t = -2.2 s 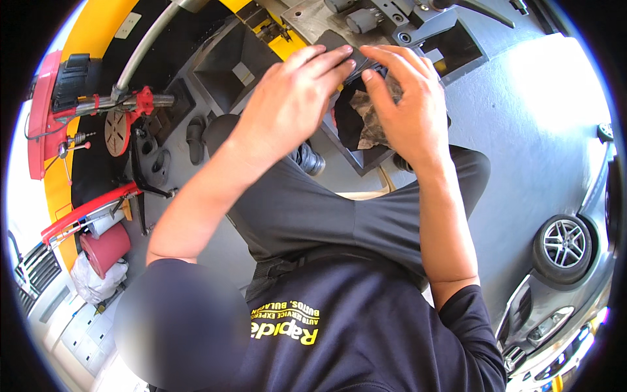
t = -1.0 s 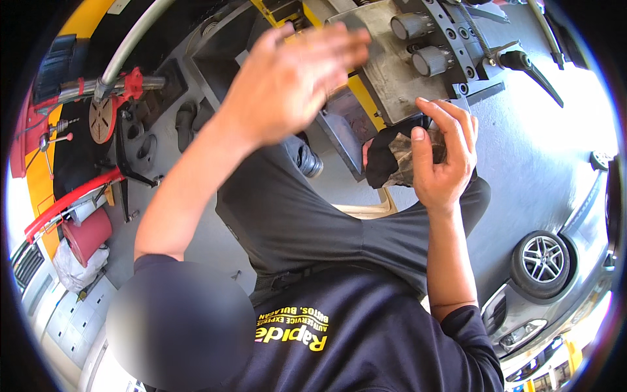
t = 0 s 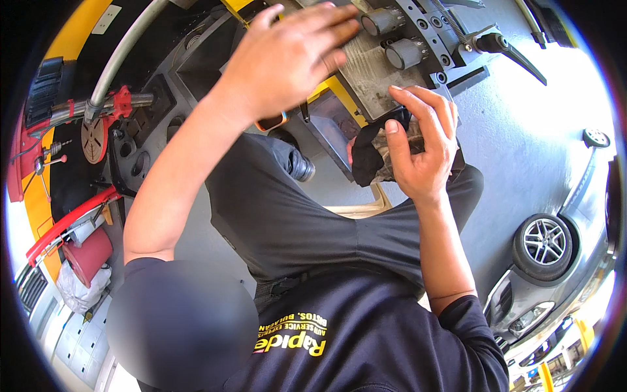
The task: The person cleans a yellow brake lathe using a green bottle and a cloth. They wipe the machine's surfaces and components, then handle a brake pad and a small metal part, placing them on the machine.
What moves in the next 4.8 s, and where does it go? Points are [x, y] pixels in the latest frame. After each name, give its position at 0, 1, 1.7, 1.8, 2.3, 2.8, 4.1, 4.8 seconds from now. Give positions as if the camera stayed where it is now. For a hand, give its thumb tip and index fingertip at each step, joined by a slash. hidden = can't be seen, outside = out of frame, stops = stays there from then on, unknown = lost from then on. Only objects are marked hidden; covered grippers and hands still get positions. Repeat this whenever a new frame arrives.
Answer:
dark gray sandpaper sheet: [343, 22] [344, 54] [340, 64] [351, 51] [340, 43] [344, 50] [398, 96] [406, 88]
left hand: [341, 64]/[357, 35] [335, 79]/[342, 36] [351, 84]/[358, 37] [355, 72]/[358, 26] [340, 59]/[334, 16] [335, 76]/[337, 29] [394, 134]/[405, 78] [403, 131]/[414, 86]
right hand: [391, 124]/[394, 94] [387, 126]/[396, 97] [390, 117]/[398, 87] [391, 117]/[400, 88] [388, 116]/[397, 86] [398, 119]/[412, 89] [451, 104]/[442, 76] [457, 104]/[449, 74]

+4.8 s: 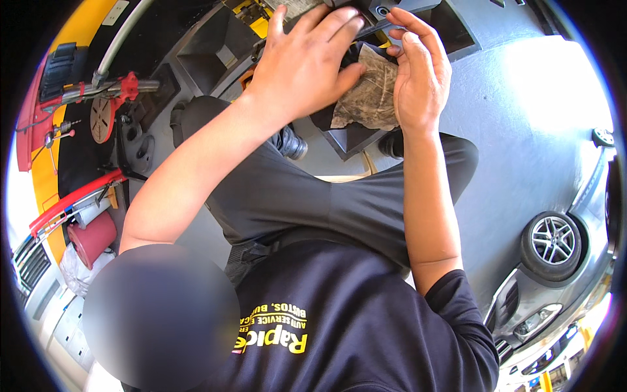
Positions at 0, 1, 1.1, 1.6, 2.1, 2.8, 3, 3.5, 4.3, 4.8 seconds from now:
dark gray sandpaper sheet: [359, 31] [318, 18] [341, 41] [314, 20] [287, 3] outside [296, 6] outside [299, 17] [317, 24]
left hand: [364, 75]/[366, 29] [336, 62]/[326, 16] [344, 75]/[333, 25] [325, 58]/[310, 8] [308, 63]/[307, 14] [319, 65]/[303, 10] [327, 71]/[313, 15] [332, 75]/[320, 19] [314, 67]/[299, 12] [326, 72]/[314, 16]
right hand: [411, 38]/[400, 14] [409, 40]/[398, 14] [408, 37]/[397, 13] [362, 54]/[356, 28] [364, 53]/[359, 30] [370, 57]/[364, 29] [373, 56]/[366, 29] [373, 50]/[366, 26] [364, 57]/[358, 29] [368, 58]/[362, 30]

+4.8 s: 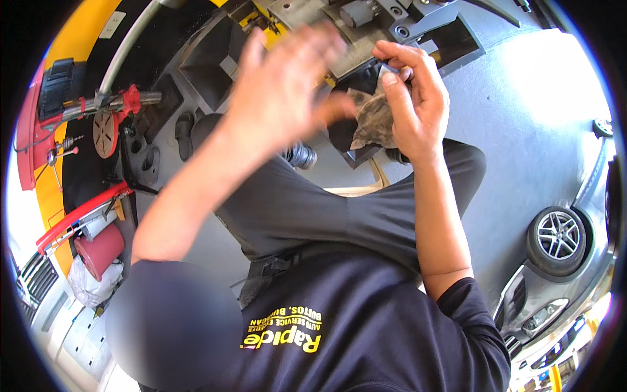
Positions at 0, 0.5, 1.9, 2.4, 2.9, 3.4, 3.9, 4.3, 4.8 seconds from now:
dark gray sandpaper sheet: [333, 41] [362, 66] [326, 16] [354, 57] [372, 64] [308, 61] [313, 113] [332, 138] [382, 133]
dirty black, tan and pink rag: [368, 114] [368, 114] [368, 114] [368, 114] [377, 116] [386, 128] [392, 128] [363, 185] [279, 129]
left hand: [344, 93]/[329, 32] [355, 91]/[348, 39] [314, 34]/[318, 6] [346, 83]/[355, 44] [352, 80]/[378, 46] [294, 95]/[310, 46] [267, 125]/[294, 89] [291, 146]/[303, 115] [250, 128]/[250, 107]
right hand: [387, 79]/[381, 50] [390, 74]/[386, 44] [406, 72]/[396, 42] [399, 58]/[395, 34] [390, 102]/[400, 74] [405, 133]/[419, 112] [412, 118]/[428, 91] [348, 148]/[341, 137] [403, 136]/[376, 95]

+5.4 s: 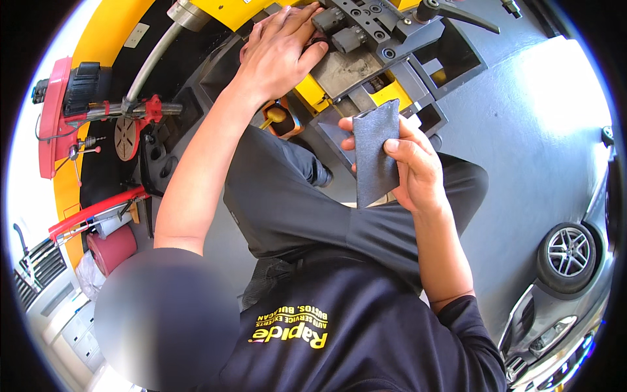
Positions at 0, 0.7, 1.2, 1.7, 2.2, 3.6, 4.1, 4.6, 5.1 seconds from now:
dark gray sandpaper sheet: [376, 152] [382, 167] [382, 162] [395, 157] [405, 172] [403, 162] [403, 162] [393, 156] [394, 153]
dirty black, tan and pink rag: [284, 34] [266, 28] [299, 54] [319, 71] [229, 33] [321, 71] [305, 67] [319, 56] [298, 61]
left hand: [323, 49]/[315, 15] [312, 41]/[303, 11] [334, 94]/[333, 52] [359, 111]/[381, 75] [240, 58]/[255, 14] [377, 110]/[369, 67] [313, 69]/[324, 48] [340, 66]/[301, 14] [351, 70]/[314, 26]
right hand: [390, 145]/[362, 117] [395, 159]/[365, 133] [395, 150]/[363, 130] [406, 141]/[375, 118] [421, 163]/[382, 134] [416, 148]/[382, 125] [415, 152]/[382, 129] [404, 146]/[369, 126] [407, 141]/[370, 122]

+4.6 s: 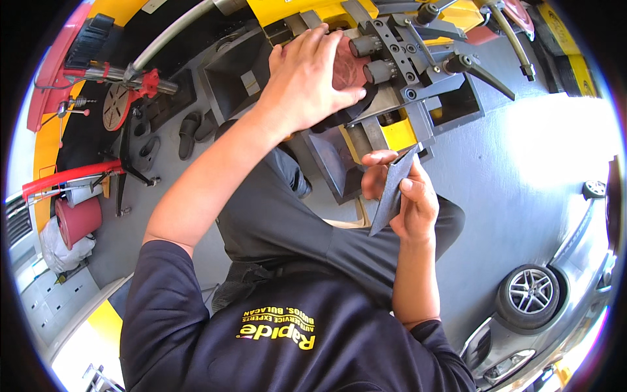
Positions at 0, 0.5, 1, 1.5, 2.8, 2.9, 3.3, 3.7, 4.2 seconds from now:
dark gray sandpaper sheet: [393, 188] [394, 186] [403, 194] [417, 217] [401, 175] [403, 175] [379, 170] [405, 195] [402, 201]
dirty black, tan and pink rag: [343, 74] [321, 74] [339, 109] [244, 17] [317, 66] [324, 68] [232, 74] [303, 189] [366, 202]
left hand: [358, 89]/[336, 28] [368, 95]/[346, 43] [367, 140]/[385, 103] [264, 27]/[275, 5] [315, 62]/[334, 41] [314, 68]/[334, 48] [169, 57]/[203, 37] [273, 160]/[300, 159] [317, 180]/[339, 167]
right hand: [406, 183]/[375, 155] [411, 178]/[378, 152] [420, 187]/[390, 156] [433, 209]/[412, 196] [411, 177]/[403, 155] [413, 174]/[407, 153] [400, 170]/[391, 145] [421, 196]/[401, 169] [408, 198]/[396, 168]

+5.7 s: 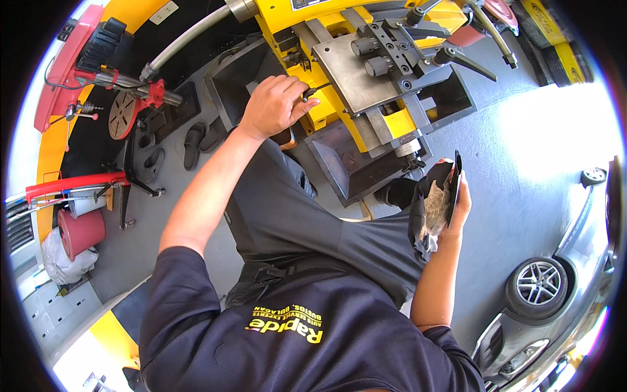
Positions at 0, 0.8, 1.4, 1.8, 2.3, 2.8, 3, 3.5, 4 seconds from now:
dark gray sandpaper sheet: [456, 188] [382, 129] [381, 129] [384, 131] [384, 133] [382, 133] [384, 136] [385, 138] [306, 141]
dirty black, tan and pink rag: [432, 210] [375, 166] [378, 164] [379, 165] [378, 166] [379, 165] [379, 167] [379, 169] [312, 174]
left hand: [318, 102]/[303, 89] [323, 99]/[306, 92] [307, 85]/[314, 99] [320, 95]/[309, 106] [322, 112]/[309, 91] [323, 90]/[310, 90] [323, 88]/[311, 95] [323, 89]/[316, 100] [315, 108]/[303, 88]
right hand: [460, 172]/[440, 162] [390, 107]/[384, 106] [388, 110]/[383, 106] [391, 113]/[384, 109] [390, 115]/[385, 110] [389, 115]/[384, 110] [389, 117]/[386, 111] [389, 118]/[386, 113] [312, 121]/[308, 99]

